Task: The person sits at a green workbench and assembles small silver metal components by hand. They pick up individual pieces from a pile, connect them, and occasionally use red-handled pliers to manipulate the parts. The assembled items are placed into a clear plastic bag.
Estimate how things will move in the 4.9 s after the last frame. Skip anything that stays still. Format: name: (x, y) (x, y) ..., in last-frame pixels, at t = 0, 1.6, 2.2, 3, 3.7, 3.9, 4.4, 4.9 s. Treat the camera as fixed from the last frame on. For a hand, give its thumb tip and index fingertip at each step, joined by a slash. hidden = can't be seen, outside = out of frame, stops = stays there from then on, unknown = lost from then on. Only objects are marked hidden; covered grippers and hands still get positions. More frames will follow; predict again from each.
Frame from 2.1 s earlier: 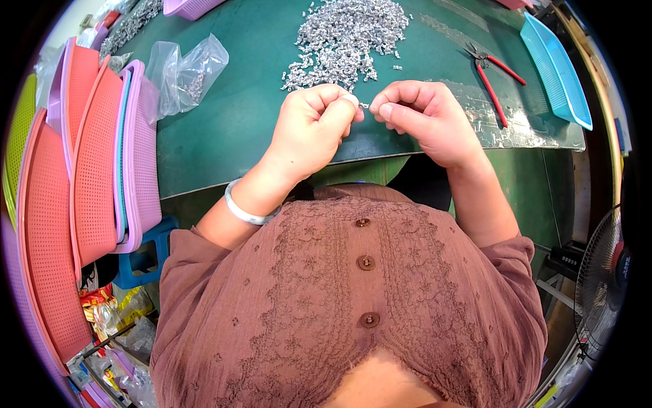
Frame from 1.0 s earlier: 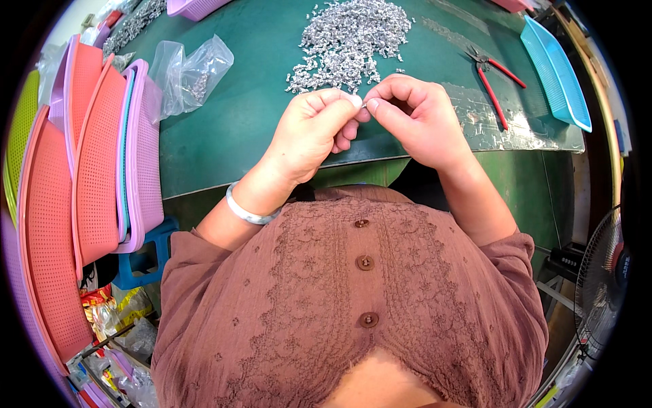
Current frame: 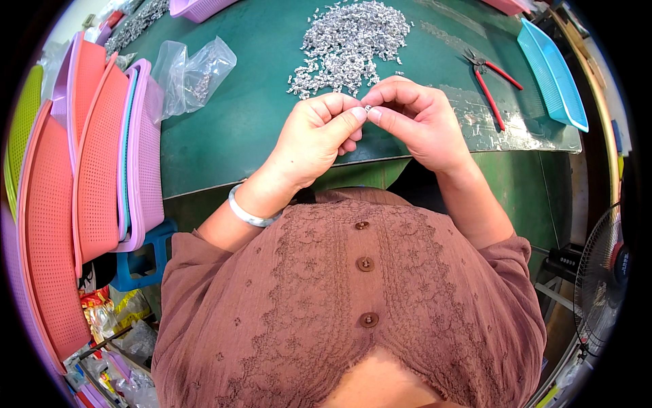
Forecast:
small silver metal component: (367, 108) (358, 103) (356, 105) (356, 107) (362, 102) (365, 100) (396, 94) (417, 97)
left hand: (362, 108)/(369, 118) (348, 108)/(356, 109) (351, 110)/(355, 108) (351, 109)/(356, 110) (350, 113)/(357, 113) (350, 112)/(357, 112) (362, 112)/(370, 115) (399, 101)/(394, 105)
right hand: (373, 111)/(367, 103) (371, 105)/(370, 103) (368, 109)/(371, 107) (368, 112)/(374, 111) (376, 107)/(380, 105) (380, 103)/(383, 101) (408, 97)/(410, 93) (429, 99)/(431, 98)

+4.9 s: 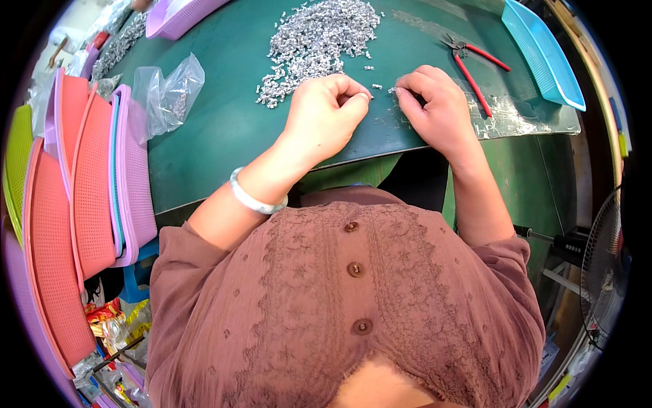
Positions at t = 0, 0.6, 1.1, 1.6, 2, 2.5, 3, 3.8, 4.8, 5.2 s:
small silver metal component: hidden hidden hidden hidden hidden hidden hidden (331, 108) (327, 92) (325, 93)
left hand: (369, 97)/(366, 102) (302, 65)/(305, 67) (305, 61)/(312, 61) (323, 81)/(328, 85) (311, 72)/(317, 83) (319, 82)/(322, 81) (298, 65)/(304, 69) (298, 77)/(307, 74) (322, 95)/(328, 105) (327, 101)/(328, 104)
right hand: (404, 91)/(406, 90) (383, 109)/(380, 97) (383, 72)/(382, 67) (336, 78)/(333, 75) (332, 70)/(327, 72) (333, 80)/(329, 77) (338, 83)/(334, 77) (342, 102)/(339, 99) (335, 91)/(338, 86) (338, 95)/(337, 88)

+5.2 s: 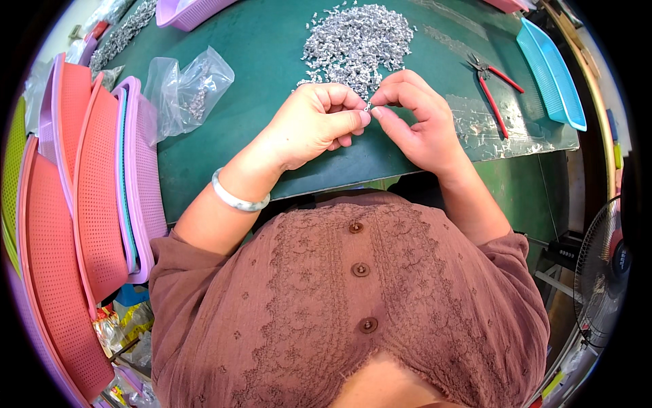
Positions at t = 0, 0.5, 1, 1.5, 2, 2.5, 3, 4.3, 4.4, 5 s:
small silver metal component: hidden hidden (372, 103) (371, 104) (368, 106) (369, 106) (355, 109) hidden hidden hidden
left hand: (369, 116)/(368, 118) (359, 102)/(361, 110) (338, 107)/(351, 98) (342, 108)/(353, 102) (360, 105)/(363, 114) (364, 109)/(366, 112) (348, 101)/(349, 108) (364, 111)/(368, 113) (359, 112)/(364, 110) (365, 104)/(372, 112)
right hand: (380, 110)/(382, 104) (393, 95)/(392, 89) (385, 105)/(383, 99) (385, 107)/(379, 100) (382, 109)/(382, 102) (400, 106)/(400, 97) (409, 107)/(405, 100) (395, 101)/(389, 94) (394, 102)/(389, 95) (386, 108)/(385, 100)

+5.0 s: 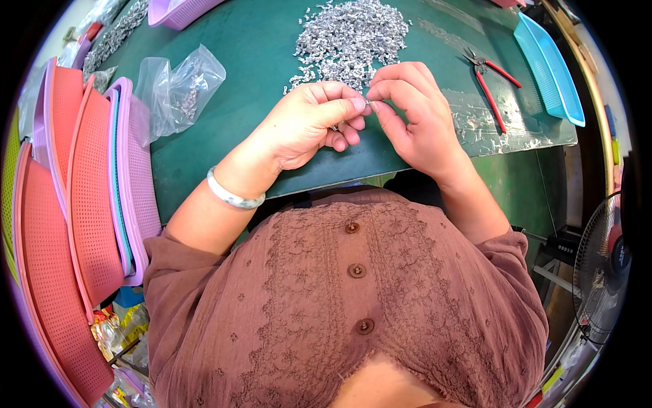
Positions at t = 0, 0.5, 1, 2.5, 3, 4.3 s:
handful of assembled silver parts: (335, 126) (331, 116) (326, 104) (330, 124) (320, 110) hidden
left hand: (359, 100)/(366, 108) (351, 100)/(354, 102) (318, 89)/(333, 87) (355, 98)/(359, 107) (339, 80)/(347, 90) (354, 101)/(355, 104)
right hand: (380, 104)/(379, 95) (387, 97)/(378, 87) (387, 100)/(379, 92) (402, 103)/(402, 96) (379, 102)/(376, 96) (374, 105)/(371, 95)

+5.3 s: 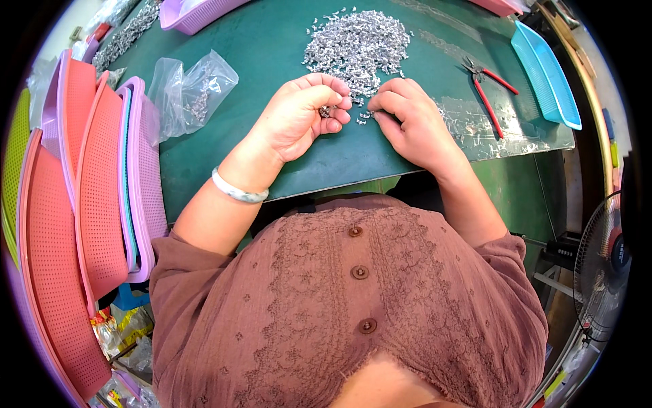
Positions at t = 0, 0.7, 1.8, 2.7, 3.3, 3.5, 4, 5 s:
small silver metal component: hidden hidden (382, 118) (382, 118) (382, 118) (382, 118) (382, 117) (369, 110)
handful of assembled silver parts: (327, 111) (334, 125) (337, 123) (336, 124) (338, 116) (339, 112) (341, 104) hidden
left hand: (337, 96)/(344, 91) (354, 100)/(357, 112) (354, 110)/(354, 107) (353, 105)/(363, 108) (367, 112)/(368, 114) (368, 115)/(369, 116) (345, 100)/(361, 95) (363, 113)/(367, 110)
right hand: (379, 115)/(375, 109) (375, 109)/(376, 103) (391, 115)/(384, 105) (387, 101)/(388, 97) (381, 109)/(381, 101) (384, 110)/(383, 101) (391, 117)/(390, 112) (380, 112)/(381, 104)

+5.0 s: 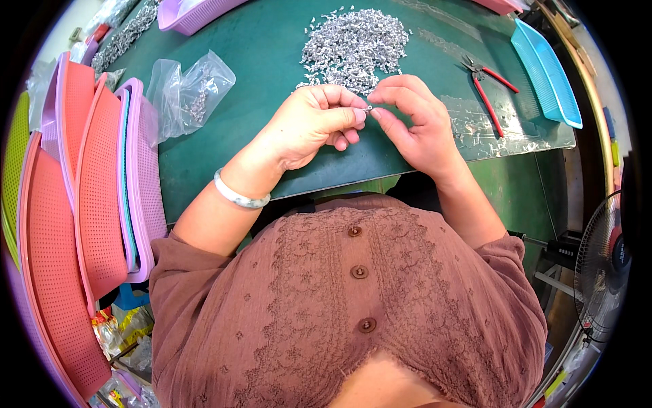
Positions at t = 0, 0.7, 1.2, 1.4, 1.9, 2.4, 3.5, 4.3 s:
clear plastic bag: (188, 95) (188, 95) (188, 95) (188, 95) (188, 95) (188, 95) (216, 81) (192, 91)
handful of assembled silver parts: hidden (330, 122) (339, 128) (320, 110) (271, 65) (140, 96) hidden hidden
left hand: (361, 112)/(366, 109) (351, 97)/(354, 108) (359, 108)/(362, 111) (362, 114)/(363, 113) (275, 44)/(287, 36) (130, 82)/(128, 70) (200, 48)/(200, 38) (301, 122)/(309, 120)
right hand: (379, 111)/(380, 103) (374, 115)/(376, 109) (379, 114)/(379, 102) (377, 117)/(379, 106) (432, 106)/(431, 93) (315, 64)/(299, 53) (269, 55)/(254, 50) (334, 128)/(334, 122)

